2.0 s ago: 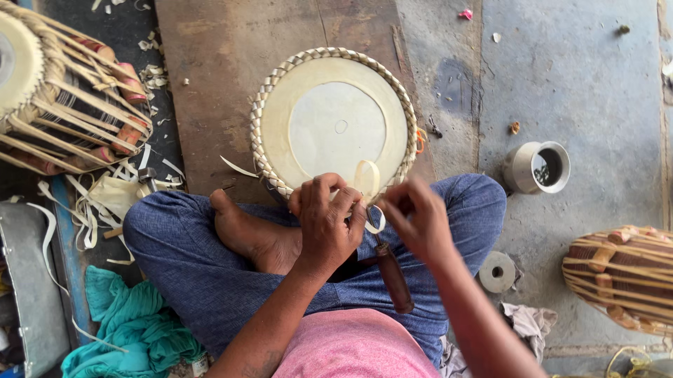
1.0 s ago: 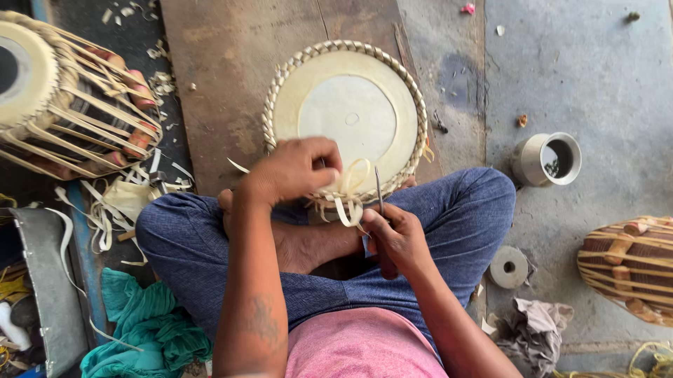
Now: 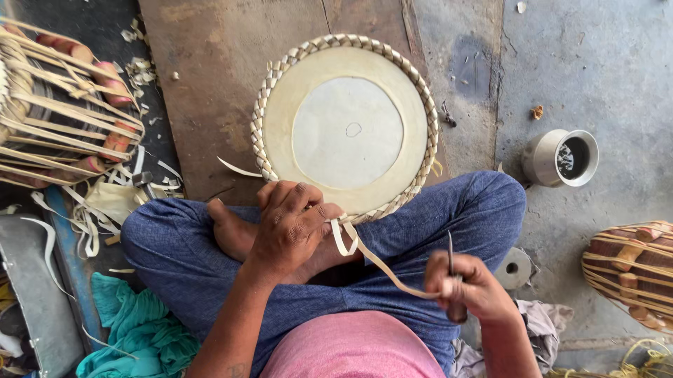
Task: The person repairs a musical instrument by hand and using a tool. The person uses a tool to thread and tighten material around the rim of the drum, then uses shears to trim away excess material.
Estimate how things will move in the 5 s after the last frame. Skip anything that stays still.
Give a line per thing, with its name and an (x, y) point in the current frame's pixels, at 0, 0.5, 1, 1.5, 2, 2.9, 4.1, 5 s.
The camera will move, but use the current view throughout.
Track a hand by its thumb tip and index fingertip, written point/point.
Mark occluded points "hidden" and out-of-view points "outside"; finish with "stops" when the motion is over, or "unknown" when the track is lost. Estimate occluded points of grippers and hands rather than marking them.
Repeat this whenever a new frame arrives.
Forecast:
metal drum with cream head and braided rim: (345, 129) (346, 129) (343, 132) (336, 139) (336, 125) (332, 117) (339, 129) (343, 162)
wooden-handled awl: (454, 283) (380, 239) (390, 252) (544, 195) (414, 199) (385, 177) (368, 196) (377, 247)
cream rawhide lacing strip: (379, 262) (367, 267) (371, 262) (355, 81) (329, 52) (339, 24) (352, 91) (399, 221)
left hand: (333, 226)/(340, 210) (337, 225)/(343, 216) (342, 226)/(346, 218) (352, 147)/(325, 151) (341, 82)/(310, 97) (351, 80)/(321, 93) (363, 127)/(348, 129) (386, 217)/(387, 212)
right hand: (438, 284)/(432, 288) (352, 244)/(359, 247) (366, 247)/(369, 255) (563, 185)/(531, 147) (407, 219)/(415, 173) (392, 199)/(390, 158) (354, 216)/(364, 173) (426, 238)/(414, 230)

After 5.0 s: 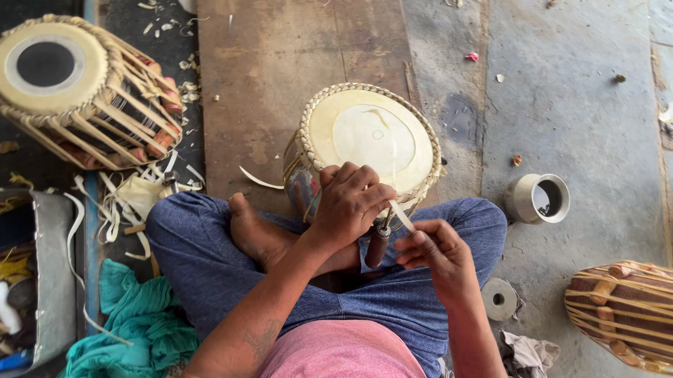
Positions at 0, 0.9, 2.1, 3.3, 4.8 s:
metal drum with cream head and braided rim: (363, 158) (373, 156) (369, 152) (368, 150) (364, 141)
wooden-handled awl: (380, 239) (380, 239) (380, 239) (380, 231) (400, 179)
cream rawhide lacing strip: (401, 215) (392, 197) (387, 169) (383, 151) (394, 127)
left hand: (392, 204)/(393, 198) (397, 217)/(393, 198) (387, 198)/(376, 197) (382, 187)/(380, 152) (384, 163)/(380, 158)
right hand: (421, 237)/(411, 233) (397, 220)/(397, 209) (392, 206)/(396, 196) (384, 223)/(405, 214) (390, 179)/(402, 181)

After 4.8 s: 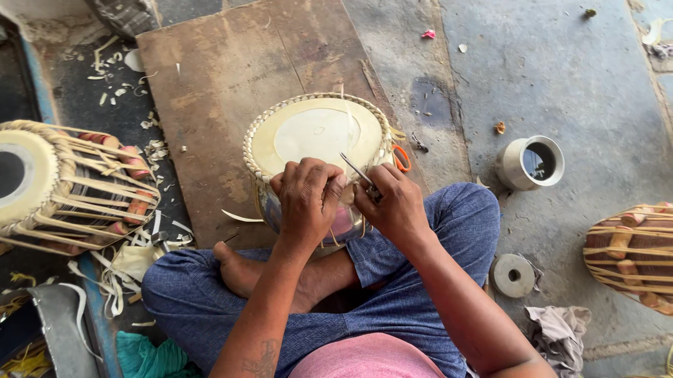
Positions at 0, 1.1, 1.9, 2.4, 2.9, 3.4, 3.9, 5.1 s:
wooden-handled awl: (369, 187) (374, 176) (375, 184) (384, 194) (373, 182) (366, 174) (364, 183) (413, 205)
cream rawhide lacing strip: (347, 136) (349, 96) (348, 157) (377, 112) (343, 102) (322, 123) (399, 160) (347, 82)
left hand: (344, 178)/(339, 173) (342, 160)/(333, 161) (342, 163)/(329, 157) (346, 190)/(337, 183) (346, 178)/(331, 170) (338, 162)/(325, 159) (328, 182)/(326, 167) (328, 139)/(320, 131)
right hand: (359, 189)/(372, 188) (349, 177)/(357, 173) (349, 184)/(356, 182) (355, 195)/(360, 190) (346, 184)/(357, 182) (344, 177)/(353, 174) (346, 195)/(351, 187) (412, 224)/(413, 189)

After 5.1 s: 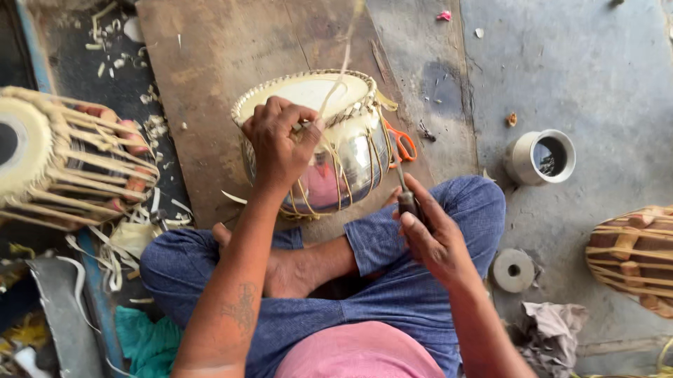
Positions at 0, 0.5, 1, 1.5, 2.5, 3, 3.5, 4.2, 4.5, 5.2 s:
metal drum with cream head and braided rim: (313, 142) (317, 141) (320, 139) (319, 141) (315, 161) (321, 156) stops
wooden-handled awl: (407, 203) (370, 184) (365, 193) (355, 191) (363, 243) stops
cream rawhide lacing strip: (343, 71) (350, 73) (326, 80) (328, 99) (354, 205) (338, 195) (336, 188) (341, 189) (343, 187) (334, 187)
left hand: (322, 131)/(314, 123) (327, 126)/(314, 124) (330, 128)/(320, 130) (331, 166)/(323, 163) (336, 199)/(322, 194) (351, 209)/(345, 199) (345, 205)/(329, 199) (344, 210)/(333, 204) (344, 210)/(333, 202) (352, 203)/(335, 206)
right hand: (405, 221)/(408, 186) (366, 195)/(370, 164) (378, 188)/(352, 176) (354, 212)/(361, 180) (382, 229)/(382, 226) (359, 215)/(356, 199) (366, 196)/(369, 180) (368, 192)/(368, 181) (369, 192)/(369, 180) (359, 201)/(357, 179)

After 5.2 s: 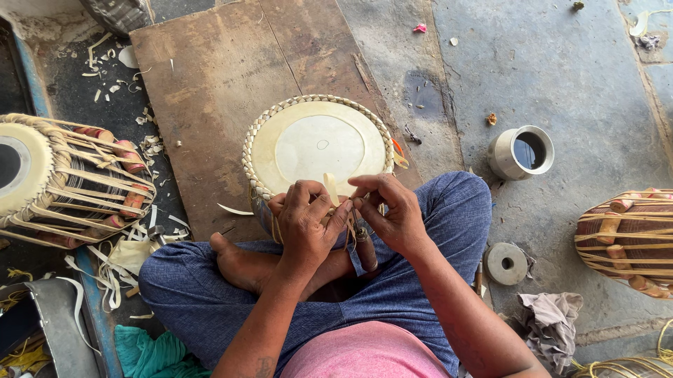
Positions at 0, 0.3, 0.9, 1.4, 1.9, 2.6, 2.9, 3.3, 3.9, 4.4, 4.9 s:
metal drum with cream head and braided rim: (318, 161) (317, 159) (326, 155) (320, 157) (314, 148) (318, 159) (315, 158) (318, 160) (321, 159) (325, 168) (306, 171)
wooden-handled awl: (364, 243) (364, 243) (364, 243) (364, 243) (348, 201) (374, 190) (374, 192) (393, 203) (402, 229) (372, 240) (576, 194)
cream rawhide lacing strip: (332, 190) (328, 192) (325, 194) (317, 189) (302, 121) (352, 203) (353, 207) (364, 199) (369, 223) (356, 226) (377, 261)
left hand: (351, 204)/(335, 209) (352, 206)/(342, 201) (352, 201)/(341, 200) (347, 196)/(339, 193) (327, 146)/(317, 141) (349, 191)/(343, 186) (347, 197)/(337, 178) (346, 196)/(342, 182) (349, 215)/(340, 200) (352, 219)/(339, 202) (348, 232)/(338, 225)
right hand: (358, 203)/(354, 181) (381, 209)/(383, 183) (432, 243)/(422, 227) (377, 229)/(382, 224) (350, 210)/(336, 183) (360, 196)/(368, 187) (354, 199)/(367, 196) (379, 208)/(394, 207) (376, 239)/(390, 234) (356, 244)/(361, 229) (564, 207)/(592, 193)

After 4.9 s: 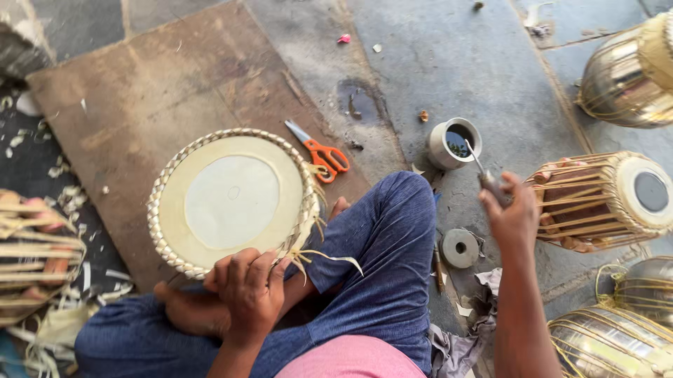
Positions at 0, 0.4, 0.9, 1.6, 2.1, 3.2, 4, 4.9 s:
metal drum with cream head and braided rim: (233, 205) (267, 197) (237, 198) (221, 188) (229, 186) (244, 204) (250, 204) (250, 204)
wooden-handled awl: (488, 183) (489, 157) (461, 157) (212, 185) hidden (271, 224) (275, 219) (275, 219)
cream rawhide lacing strip: (334, 259) (334, 259) (334, 259) (334, 259) (334, 259) (334, 259) (334, 259) (283, 270)
left hand: (288, 259)/(276, 254) (284, 268)/(279, 257) (271, 279)/(264, 270) (248, 246)/(242, 224) (244, 248)/(240, 231) (281, 282)/(262, 280) (290, 276)/(291, 288) (288, 277)/(277, 282)
right hand: (481, 196)/(500, 180) (490, 162)/(500, 147) (504, 131)/(493, 118) (218, 144)/(218, 141) (202, 205)/(213, 220) (248, 165)/(245, 184) (317, 228)/(314, 235) (294, 280)/(298, 272)

